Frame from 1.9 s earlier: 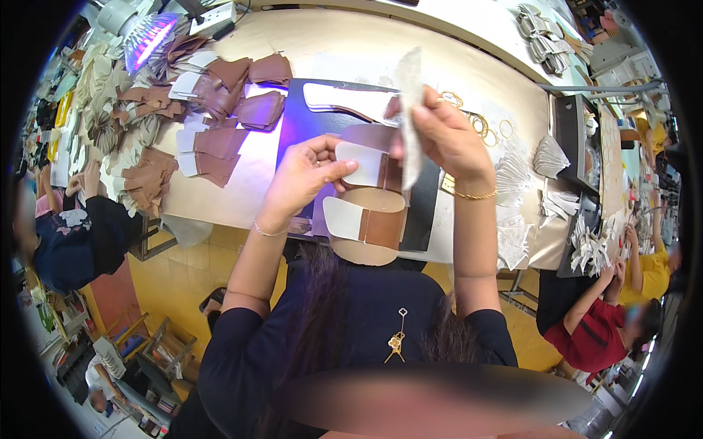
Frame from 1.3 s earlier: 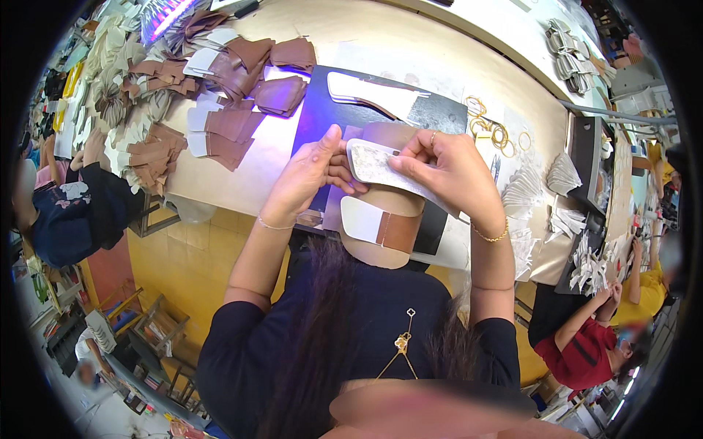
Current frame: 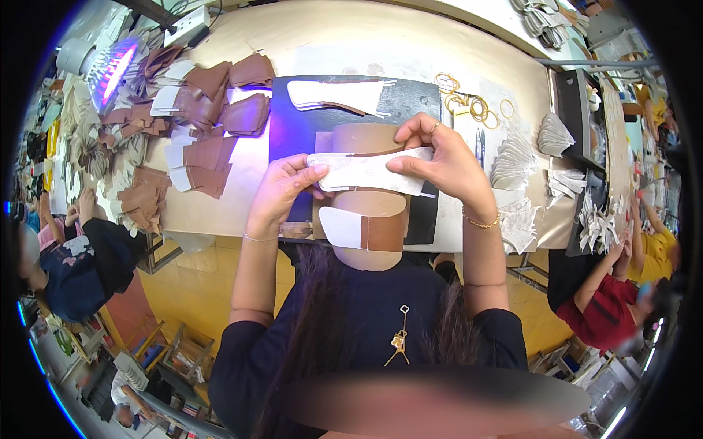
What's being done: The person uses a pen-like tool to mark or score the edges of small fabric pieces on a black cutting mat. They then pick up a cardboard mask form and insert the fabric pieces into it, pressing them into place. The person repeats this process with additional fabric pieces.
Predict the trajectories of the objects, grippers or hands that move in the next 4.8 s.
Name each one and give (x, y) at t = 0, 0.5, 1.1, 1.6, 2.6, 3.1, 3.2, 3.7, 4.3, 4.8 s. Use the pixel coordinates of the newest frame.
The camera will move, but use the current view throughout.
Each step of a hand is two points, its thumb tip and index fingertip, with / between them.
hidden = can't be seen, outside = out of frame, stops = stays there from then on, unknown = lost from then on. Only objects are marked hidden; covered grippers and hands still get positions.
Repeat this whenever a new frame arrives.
brown leather piece with white end: (369, 172) (360, 167) (350, 161) (346, 73) hidden hidden hidden hidden hidden hidden
white fabric lining strip: (371, 171) (388, 163) (356, 160) (352, 80) (342, 96) stops
brown leather piece with white end: (364, 232) (364, 232) (364, 232) (364, 232) (369, 228) (376, 181) (375, 181) (374, 186) (369, 197) (351, 207)
white fabric lining strip: hidden hidden hidden hidden (505, 228) (497, 253) (499, 252) (494, 200) (393, 154) (387, 194)
left hand: (323, 166)/(329, 167) (297, 146)/(300, 143) (300, 152)/(308, 147) (293, 80)/(299, 76) (307, 205)/(300, 202) (315, 163)/(312, 158) (316, 161)/(314, 158) (319, 171)/(316, 170) (302, 164)/(322, 182) (303, 164)/(339, 187)
right hand: (390, 169)/(399, 141) (308, 223)/(301, 169) (397, 185)/(398, 127) (514, 184)/(497, 135) (502, 236)/(506, 236) (504, 239)/(507, 237) (507, 237)/(508, 236) (509, 199)/(507, 183) (422, 159)/(423, 146) (383, 186)/(395, 183)

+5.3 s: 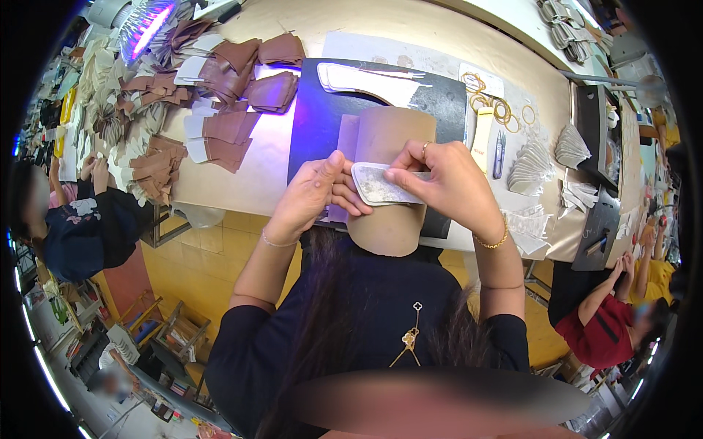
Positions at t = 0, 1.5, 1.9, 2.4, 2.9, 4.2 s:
brown leather piece with white end: (390, 188) (382, 186) (380, 175) (377, 161) hidden hidden
white fabric lining strip: (395, 184) (380, 186) (385, 177) (367, 160) (373, 86) (373, 86)
left hand: (335, 146)/(364, 176) (341, 173)/(339, 177) (340, 172)/(342, 175) (327, 143)/(332, 141) (312, 72)/(307, 77) (210, 126)/(203, 128)
right hand: (388, 174)/(401, 170) (401, 192)/(427, 141) (371, 253)/(353, 187) (465, 204)/(472, 158) (509, 243)/(519, 231) (538, 237)/(538, 236)

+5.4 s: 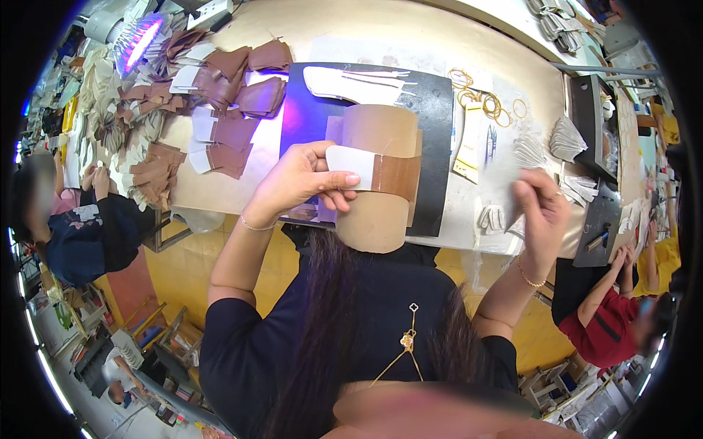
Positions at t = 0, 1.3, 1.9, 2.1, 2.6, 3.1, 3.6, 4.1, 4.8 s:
brown leather piece with white end: (373, 172) (375, 175) (369, 177) (386, 166) (364, 176) (366, 85) hidden hidden hidden
white fabric lining strip: (516, 192) (380, 178) (371, 177) (399, 175) (364, 176) (370, 90) (363, 88) stops
left hand: (357, 168)/(355, 169) (337, 166)/(344, 167) (333, 167)/(340, 169) (325, 167)/(332, 162) (328, 169)/(335, 168) (318, 85)/(322, 93) (262, 99)/(251, 105) (218, 130)/(201, 133) (213, 125)/(211, 125)
right hand: (512, 181)/(510, 175) (402, 177)/(407, 160) (404, 165)/(424, 128) (324, 234)/(314, 174) (402, 224)/(406, 143) (506, 207)/(509, 190) (524, 233)/(530, 212) (523, 233)/(529, 212) (521, 227)/(525, 224)

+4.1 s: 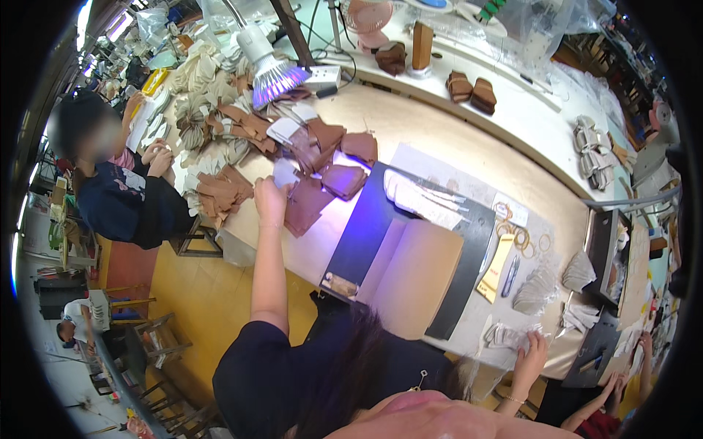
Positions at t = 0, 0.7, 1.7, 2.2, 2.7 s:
brown leather piece with white end: (302, 187) (303, 185) (441, 274) (414, 264) (417, 268)
white fabric lining strip: hidden (518, 336) (529, 323) (439, 279) (434, 274)
left hand: (291, 185)/(275, 180) (288, 179)/(286, 178) (406, 263)/(410, 256) (389, 228)/(401, 257) (392, 232)/(402, 260)
right hand: (521, 352)/(531, 333) (521, 346)/(525, 344) (531, 329)/(530, 321) (449, 276)/(453, 275) (438, 267)/(444, 265)

